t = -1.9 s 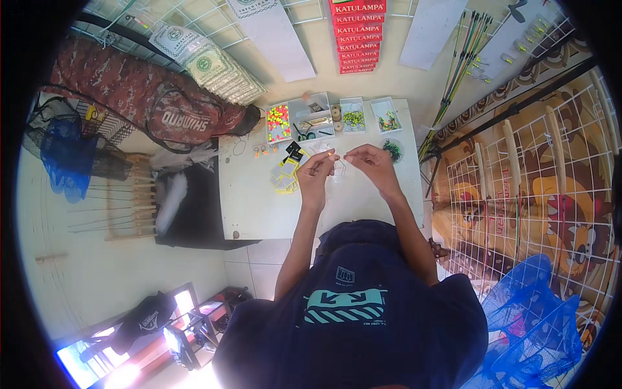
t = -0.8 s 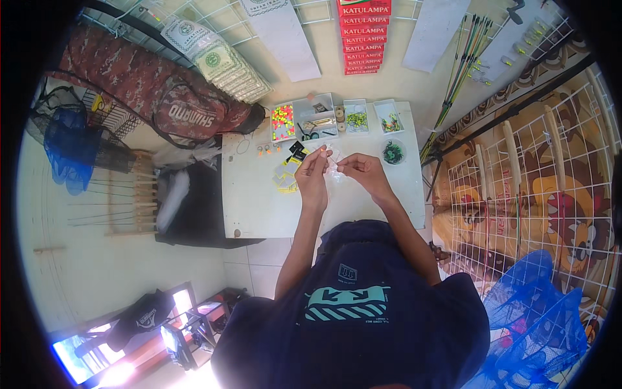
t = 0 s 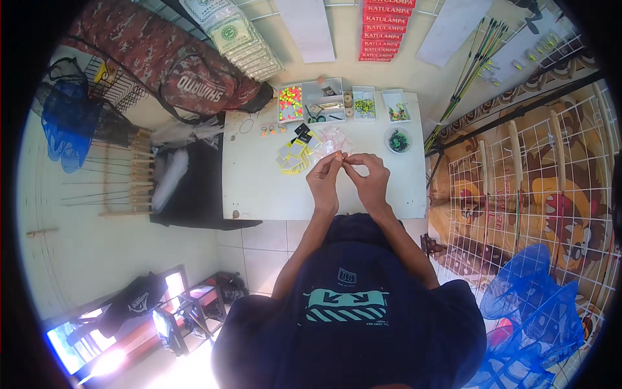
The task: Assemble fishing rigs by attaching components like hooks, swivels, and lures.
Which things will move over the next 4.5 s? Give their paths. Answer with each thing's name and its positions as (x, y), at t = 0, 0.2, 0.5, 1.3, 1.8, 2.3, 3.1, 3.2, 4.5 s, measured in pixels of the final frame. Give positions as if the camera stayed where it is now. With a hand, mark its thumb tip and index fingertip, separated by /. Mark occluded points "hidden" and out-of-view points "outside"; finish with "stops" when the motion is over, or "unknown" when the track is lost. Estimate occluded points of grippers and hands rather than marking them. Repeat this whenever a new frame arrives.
fishing line rig with orange bead: (344, 156) (335, 159) (326, 164) (314, 161) (298, 158) (303, 146) (314, 136) (318, 134) (319, 134)
left hand: (338, 158)/(339, 153) (329, 162)/(329, 156) (321, 165)/(320, 158) (310, 163)/(308, 158) (294, 159)/(293, 154) (300, 149)/(298, 142) (308, 140)/(299, 123) (310, 139)/(300, 122) (315, 136)/(307, 122)
right hand: (344, 166)/(349, 160) (339, 170)/(340, 164) (333, 174)/(333, 168) (332, 169)/(333, 168) (373, 158)/(373, 157) (395, 116)/(393, 114) (395, 110)/(394, 108) (396, 108)/(395, 105) (364, 110)/(363, 106)

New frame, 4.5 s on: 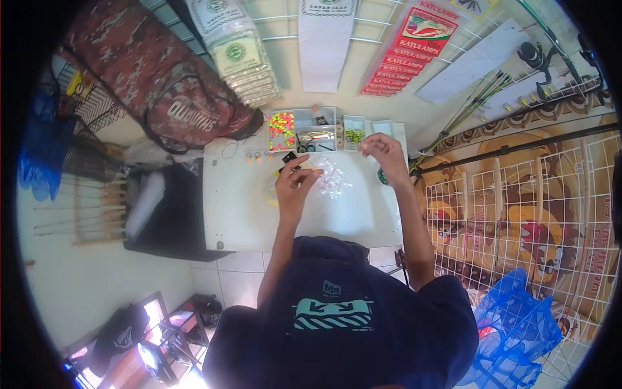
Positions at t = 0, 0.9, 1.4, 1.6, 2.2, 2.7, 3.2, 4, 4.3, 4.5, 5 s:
fishing line rig with orange bead: (320, 172) (322, 174) (318, 178) (316, 175) (313, 181) (329, 191) (330, 197) (322, 197) (330, 198) (331, 199) (334, 200)
small swivel with yellow-green bead: (361, 150) (328, 175) (325, 182) (322, 182) hidden hidden hidden hidden hidden hidden hidden
left hand: (316, 175)/(306, 158) (322, 180)/(318, 169) (319, 181)/(316, 173) (313, 179)/(310, 171) (313, 182)/(309, 168) (331, 180)/(335, 173) (332, 189)/(330, 166) (323, 190)/(308, 179) (330, 197)/(315, 185) (331, 199)/(317, 186) (333, 201)/(320, 186)
right hand: (364, 148)/(362, 143) (332, 179)/(333, 176) (327, 191)/(329, 183) (329, 191)/(329, 185) (341, 180)/(342, 175) (344, 178)/(344, 175) (340, 181)/(341, 176) (348, 190)/(349, 186) (337, 194)/(331, 194) (338, 194)/(334, 194) (344, 190)/(342, 188)

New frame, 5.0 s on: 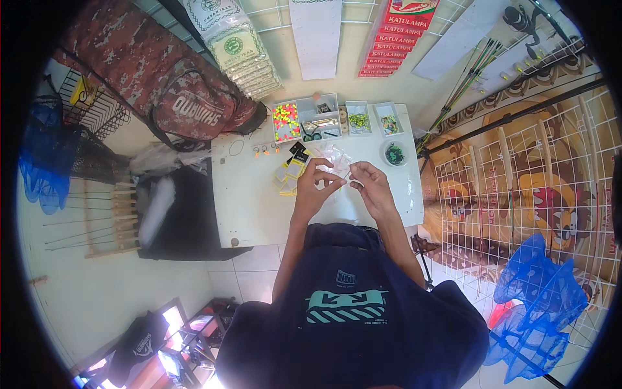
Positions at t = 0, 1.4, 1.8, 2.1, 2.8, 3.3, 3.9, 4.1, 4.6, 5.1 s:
fishing line rig with orange bead: (345, 181) (342, 187) (340, 190) (338, 187) (336, 187) (343, 185) (347, 183) (341, 179) (342, 172) (327, 163)
left hand: (344, 183)/(330, 169) (339, 186)/(339, 183) (340, 188)/(338, 187) (336, 184)/(334, 181) (333, 181)/(325, 167) (323, 173)/(317, 156) (337, 174)/(334, 160) (337, 167)/(329, 155) (336, 165)/(326, 151) (318, 159)/(315, 138)
right hand: (353, 170)/(351, 168) (344, 186)/(344, 181) (342, 190)/(342, 186) (342, 190)/(342, 187) (340, 190)/(343, 185) (348, 188)/(347, 183) (349, 181)/(349, 177) (345, 177)/(344, 173) (350, 165)/(347, 163) (333, 166)/(332, 162)

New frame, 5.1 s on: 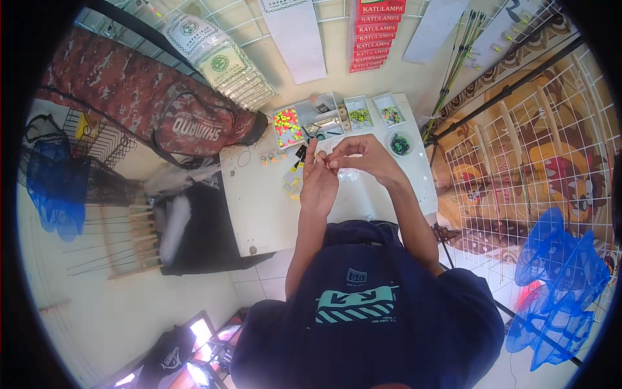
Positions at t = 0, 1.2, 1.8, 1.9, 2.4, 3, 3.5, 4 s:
fishing line rig with orange bead: (328, 162) (327, 169) (326, 173) (326, 173) (329, 177) (328, 172) (331, 172) (334, 166)
left hand: (318, 159)/(314, 139) (322, 156)/(313, 146) (323, 161)/(313, 150) (321, 161)/(312, 150) (322, 163)/(313, 153) (322, 163)/(311, 157) (329, 166)/(315, 161) (329, 165)/(327, 151)

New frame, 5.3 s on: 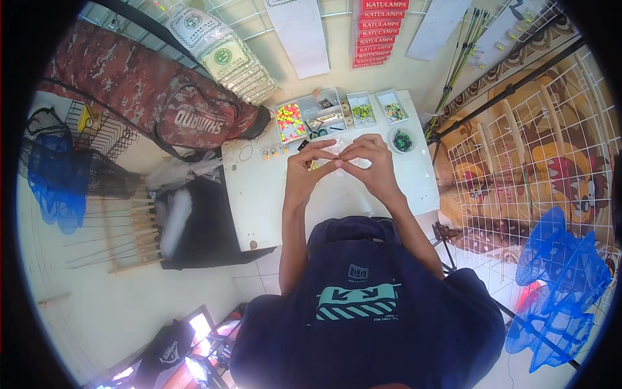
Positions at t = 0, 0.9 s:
fishing line rig with orange bead: (338, 162) (327, 171)
left hand: (339, 166)/(336, 157) (329, 181)/(324, 169)
right hand: (340, 165)/(343, 159) (334, 173)/(331, 166)

